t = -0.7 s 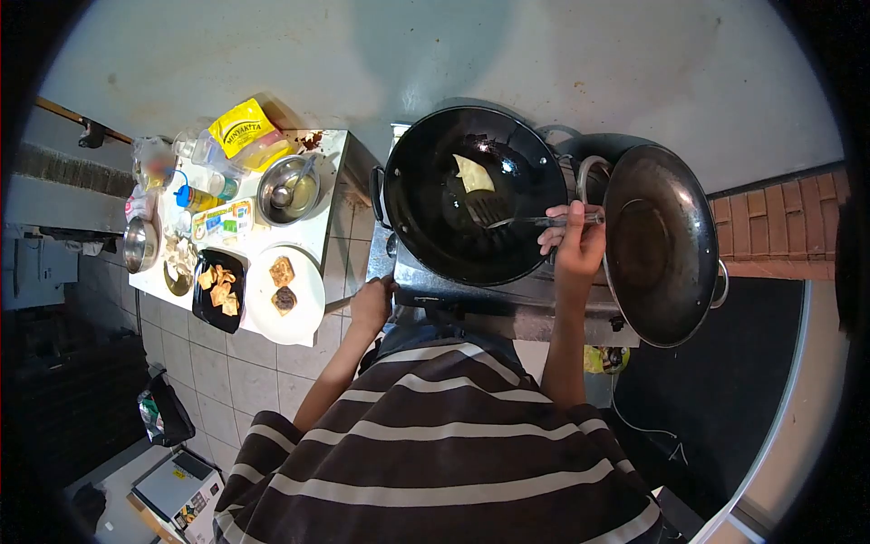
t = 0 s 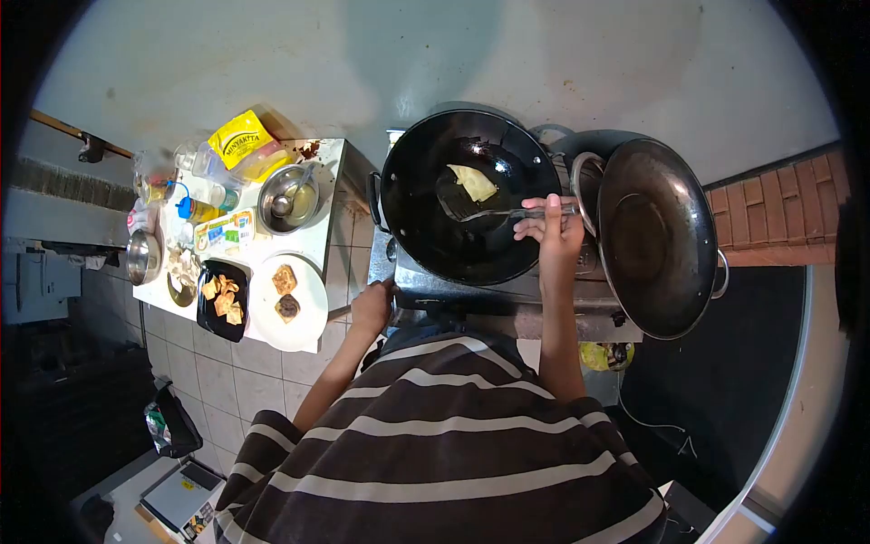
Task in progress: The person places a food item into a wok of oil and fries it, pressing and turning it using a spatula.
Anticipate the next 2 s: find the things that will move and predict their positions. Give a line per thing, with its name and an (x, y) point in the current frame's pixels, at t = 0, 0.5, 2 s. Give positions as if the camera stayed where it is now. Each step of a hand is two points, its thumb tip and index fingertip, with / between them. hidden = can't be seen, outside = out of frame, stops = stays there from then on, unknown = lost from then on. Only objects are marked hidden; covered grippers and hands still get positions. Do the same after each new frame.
slotted metal spatula: (503, 212) (536, 195) (518, 210)
right hand: (555, 192)/(546, 200) (587, 186)/(578, 191) (533, 185)/(539, 196)

